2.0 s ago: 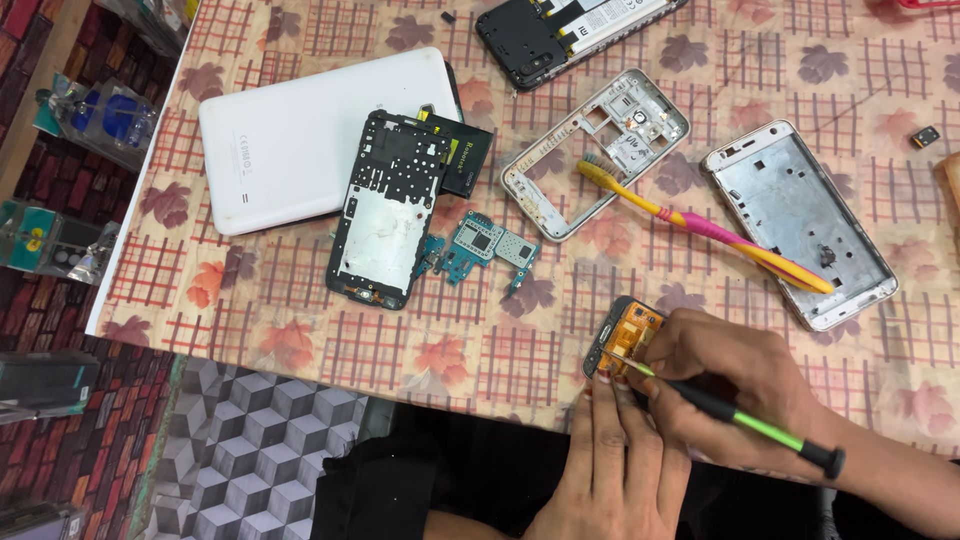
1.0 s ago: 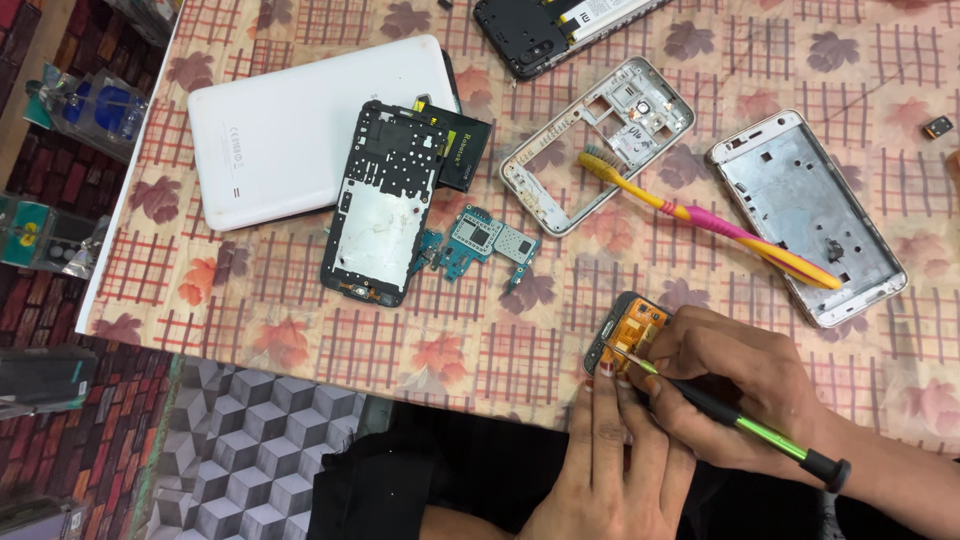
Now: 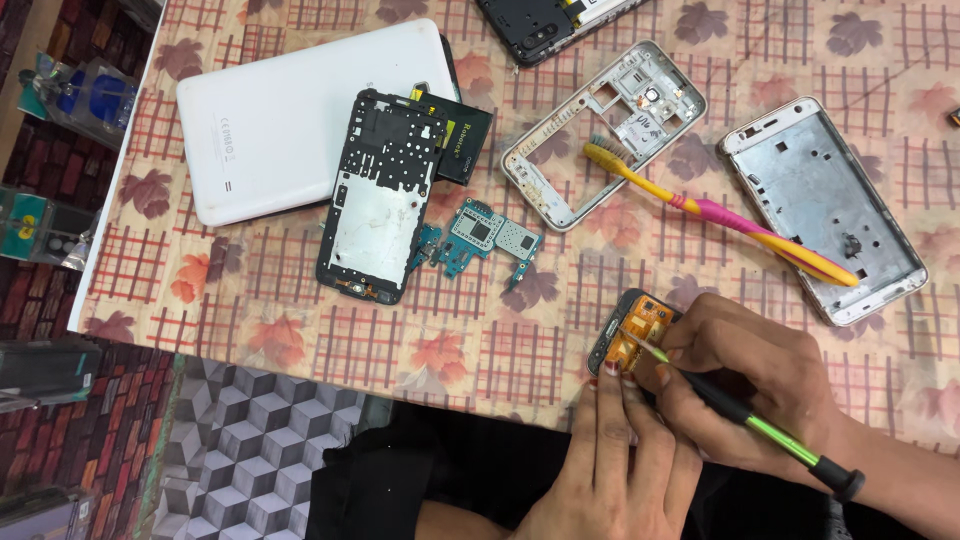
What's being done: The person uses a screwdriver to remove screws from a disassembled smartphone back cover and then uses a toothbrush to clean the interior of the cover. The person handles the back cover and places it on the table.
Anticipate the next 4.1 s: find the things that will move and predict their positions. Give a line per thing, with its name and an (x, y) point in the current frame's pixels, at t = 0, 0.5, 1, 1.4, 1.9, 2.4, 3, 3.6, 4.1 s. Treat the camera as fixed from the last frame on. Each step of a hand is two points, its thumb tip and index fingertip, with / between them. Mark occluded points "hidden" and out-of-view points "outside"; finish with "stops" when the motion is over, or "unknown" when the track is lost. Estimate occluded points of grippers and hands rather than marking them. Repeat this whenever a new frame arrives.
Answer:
green and black screwdriver: (742, 415) (741, 416) (741, 404) (750, 394) (736, 394) (740, 397) (737, 399) (720, 391) (725, 397)
left hand: (653, 416)/(647, 398) (657, 417)/(644, 401) (653, 414)/(648, 405) (651, 422)/(644, 395) (647, 416)/(632, 395) stops
right hand: (666, 374)/(693, 369) (666, 380)/(691, 372) (666, 365)/(694, 357) (673, 359)/(701, 354) (664, 360)/(690, 345) (661, 366)/(690, 357) (656, 365)/(685, 353) (647, 357)/(676, 341) (649, 362)/(679, 347)

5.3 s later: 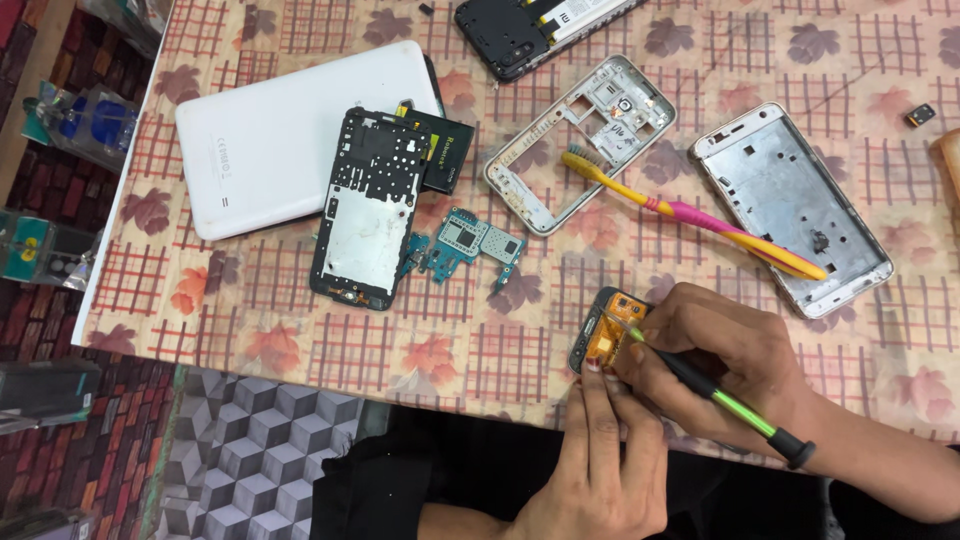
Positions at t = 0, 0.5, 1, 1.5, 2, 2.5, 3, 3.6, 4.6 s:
left hand: (624, 405)/(615, 387) (623, 407)/(613, 387) (628, 408)/(616, 385) (628, 407)/(614, 382) (633, 406)/(620, 368) stops

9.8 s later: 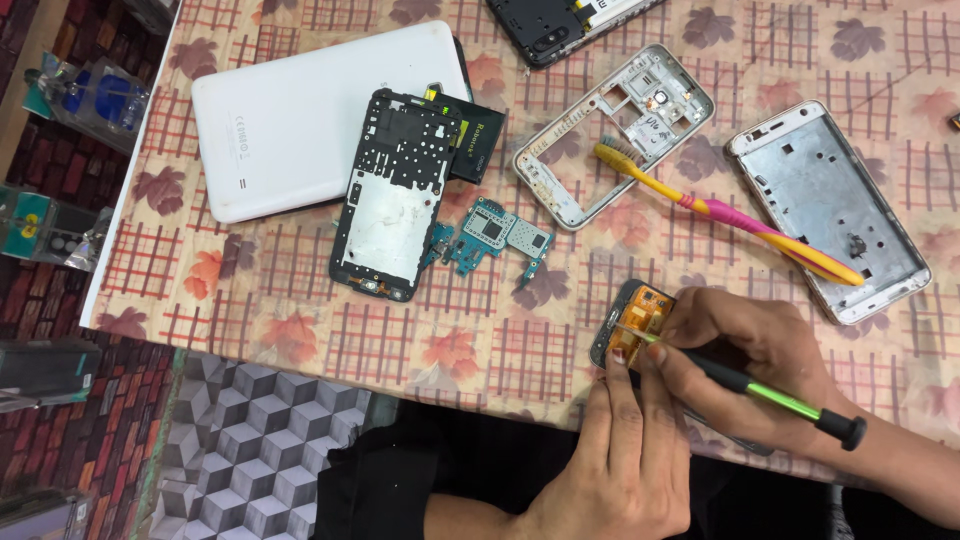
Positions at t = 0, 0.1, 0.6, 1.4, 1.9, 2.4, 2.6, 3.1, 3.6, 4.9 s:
green and black screwdriver: (746, 386) (745, 382) (738, 391) (837, 370) (708, 388) (739, 334) (880, 337) outside (947, 237) outside
copper-backed phone display panel: (643, 337) (642, 338) (648, 334) (802, 383) (906, 306) (862, 273) (892, 279) stops
yellow and pink toothbrush: (726, 212) (726, 212) (726, 212) (726, 212) (726, 212) (726, 212) (737, 217) (671, 90) (641, 70) (641, 70)
white-rimmed metal phone cover: (828, 212) (828, 212) (828, 212) (828, 212) (828, 212) (828, 212) (828, 212) (825, 208) (823, 202) (905, 110)
left hand: (655, 414)/(641, 375) (657, 410)/(643, 368) (659, 421)/(645, 373) (589, 351)/(617, 312) (632, 302)/(651, 255) (735, 121)/(728, 77) (741, 258)/(749, 204) (623, 104)/(671, 56) (685, 157)/(696, 115) (665, 171)/(680, 132)
right hand: (659, 357)/(681, 351) (664, 349)/(682, 343) (652, 363)/(681, 352) (744, 328)/(746, 310) (675, 431)/(712, 393) (727, 395)/(736, 347) (810, 297)/(829, 283) (892, 218)/(918, 176) (837, 279)/(911, 184) outside

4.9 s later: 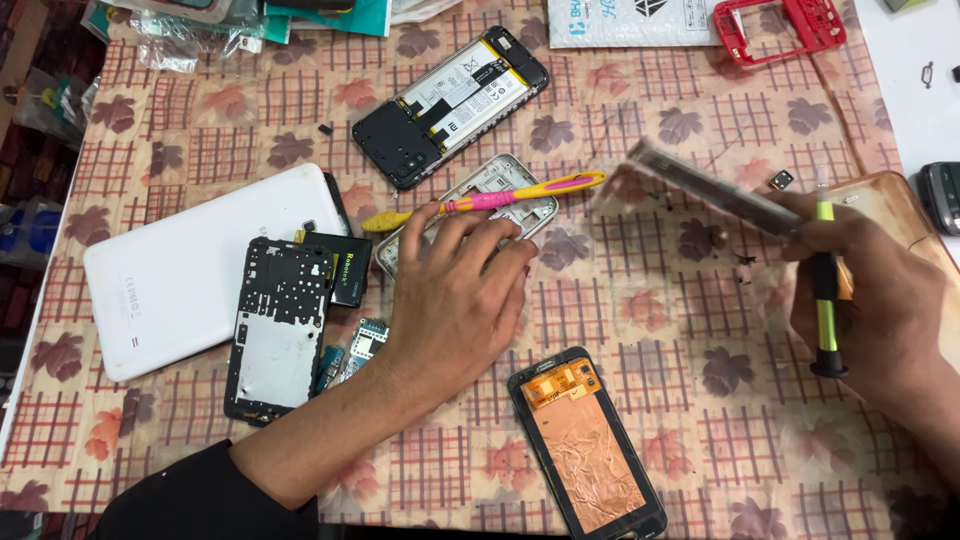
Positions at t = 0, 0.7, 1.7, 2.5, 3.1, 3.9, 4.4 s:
green and black screwdriver: (825, 293) (791, 415) (711, 331) (805, 324) (805, 344) (799, 354) (876, 322)
copper-backed phone display panel: (586, 449) (586, 449) (586, 449) (601, 375) (599, 387) (639, 396) (639, 396)
white-rimmed metal phone cover: (723, 195) (558, 229) (591, 294) (682, 329) (665, 340) (629, 280) (668, 296)
left hand: (519, 285)/(524, 252) (498, 240)/(493, 201) (486, 242)/(505, 181) (553, 324)/(571, 280) (564, 336)/(572, 304) (548, 282)/(547, 257) (544, 345)/(594, 302)
right hand: (796, 276)/(807, 248) (699, 401)/(752, 393) (669, 348)/(697, 295) (737, 336)/(749, 290) (722, 351)/(744, 309) (714, 350)/(745, 326) (786, 279)/(833, 273)

